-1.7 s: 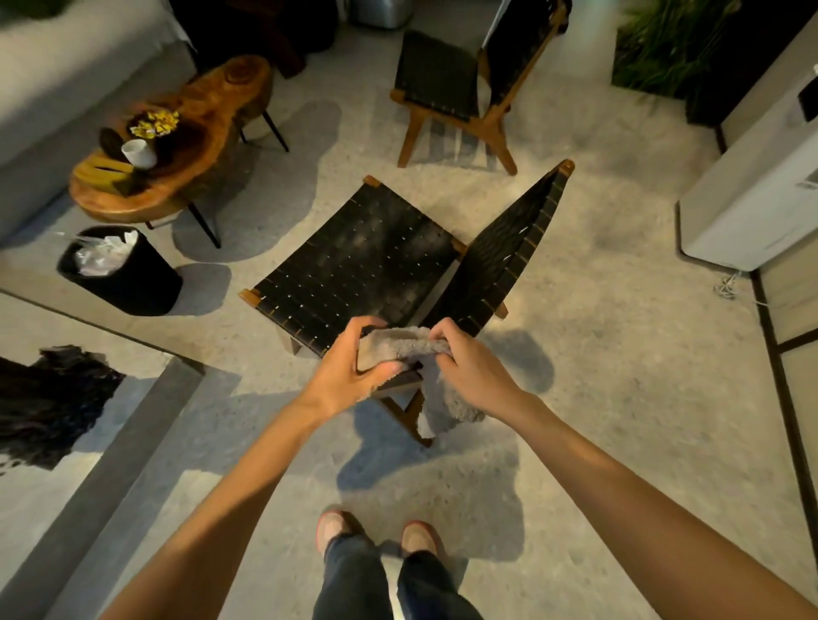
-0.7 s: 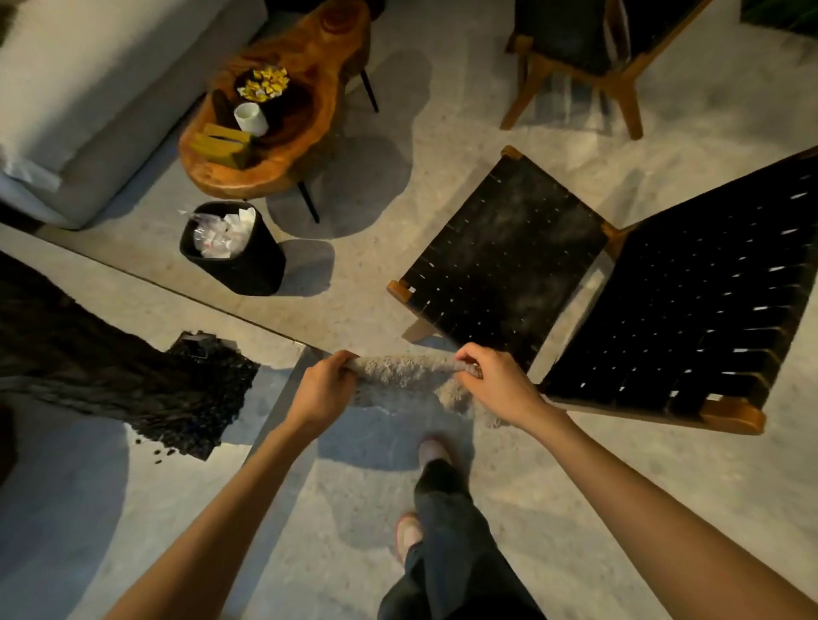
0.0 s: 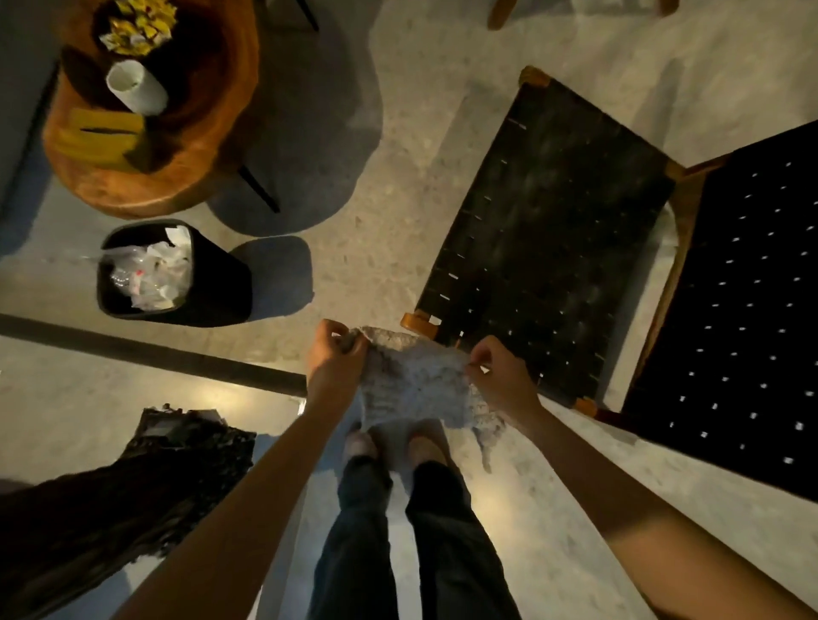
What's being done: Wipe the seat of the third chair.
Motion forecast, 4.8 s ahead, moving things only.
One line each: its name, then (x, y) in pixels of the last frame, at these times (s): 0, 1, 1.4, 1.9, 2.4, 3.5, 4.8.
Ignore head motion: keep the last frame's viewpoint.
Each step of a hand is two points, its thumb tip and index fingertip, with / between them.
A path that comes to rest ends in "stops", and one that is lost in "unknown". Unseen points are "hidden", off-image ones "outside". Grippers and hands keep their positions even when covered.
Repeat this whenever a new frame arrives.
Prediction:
gray textured rag: (417, 381) (407, 319) (428, 310) (430, 314) (428, 313) (413, 315) outside
left hand: (360, 333)/(349, 333) (393, 320)/(387, 312) (424, 322)/(425, 300) (423, 317)/(419, 315) (410, 310)/(411, 314) (399, 295)/(401, 289) outside
right hand: (463, 366)/(470, 360) (418, 326)/(420, 302) (441, 334)/(447, 313) (444, 323)/(447, 303) (440, 322)/(442, 309) (434, 313)/(438, 300) outside

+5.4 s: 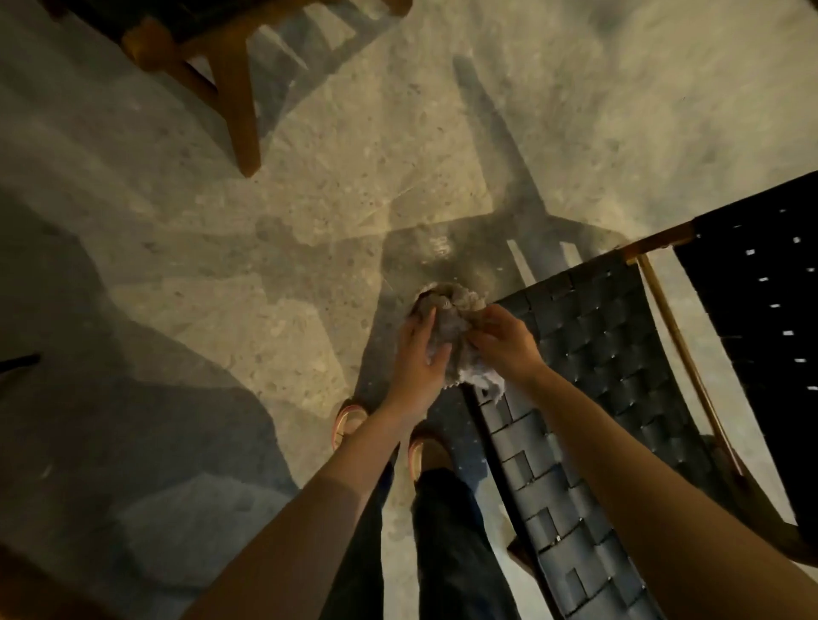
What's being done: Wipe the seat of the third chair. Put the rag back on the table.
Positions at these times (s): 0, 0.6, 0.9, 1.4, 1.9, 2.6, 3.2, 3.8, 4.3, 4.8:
gray textured rag: (454, 327) (456, 335) (441, 346) (472, 341) (465, 352) (425, 346) hidden hidden hidden hidden
left hand: (444, 341)/(429, 303) (448, 347)/(432, 318) (436, 354)/(429, 322) (475, 312)/(478, 285) (456, 341)/(444, 314) (431, 347)/(401, 308) unknown
right hand: (470, 332)/(467, 319) (463, 325)/(465, 321) (450, 344)/(456, 350) (500, 312)/(502, 308) (473, 324)/(481, 340) (436, 320)/(441, 316) unknown

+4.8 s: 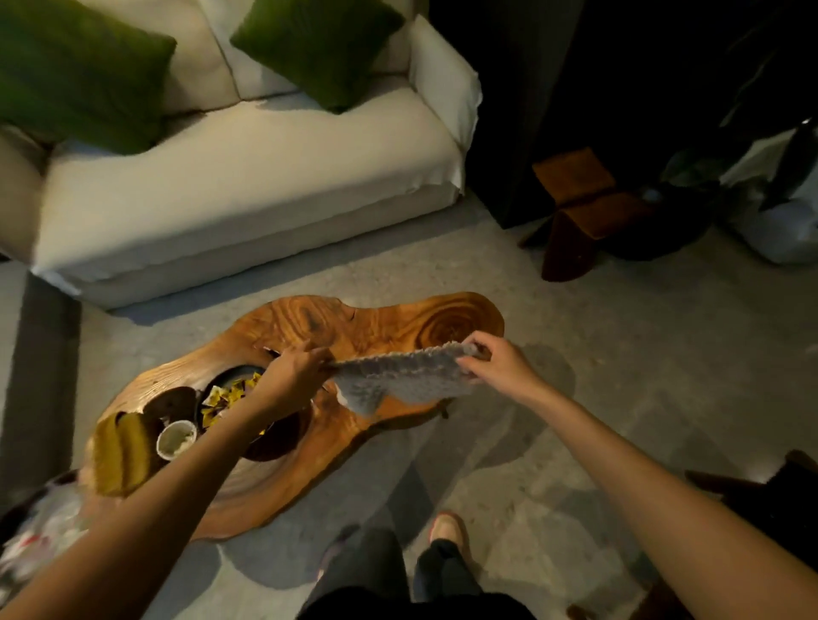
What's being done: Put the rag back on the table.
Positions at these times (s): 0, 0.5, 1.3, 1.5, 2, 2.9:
gray textured rag: (401, 376) (374, 331) (385, 375) (387, 381) (388, 381) (367, 381)
left hand: (332, 369)/(328, 363) (309, 315)/(316, 311) (343, 403)/(347, 394) (342, 393)/(342, 387) (342, 370)/(338, 364) (340, 399)/(337, 381)
right hand: (456, 358)/(458, 357) (430, 296)/(430, 302) (439, 384)/(435, 385) (432, 374)/(431, 379) (429, 358)/(433, 361) (356, 378)/(361, 370)

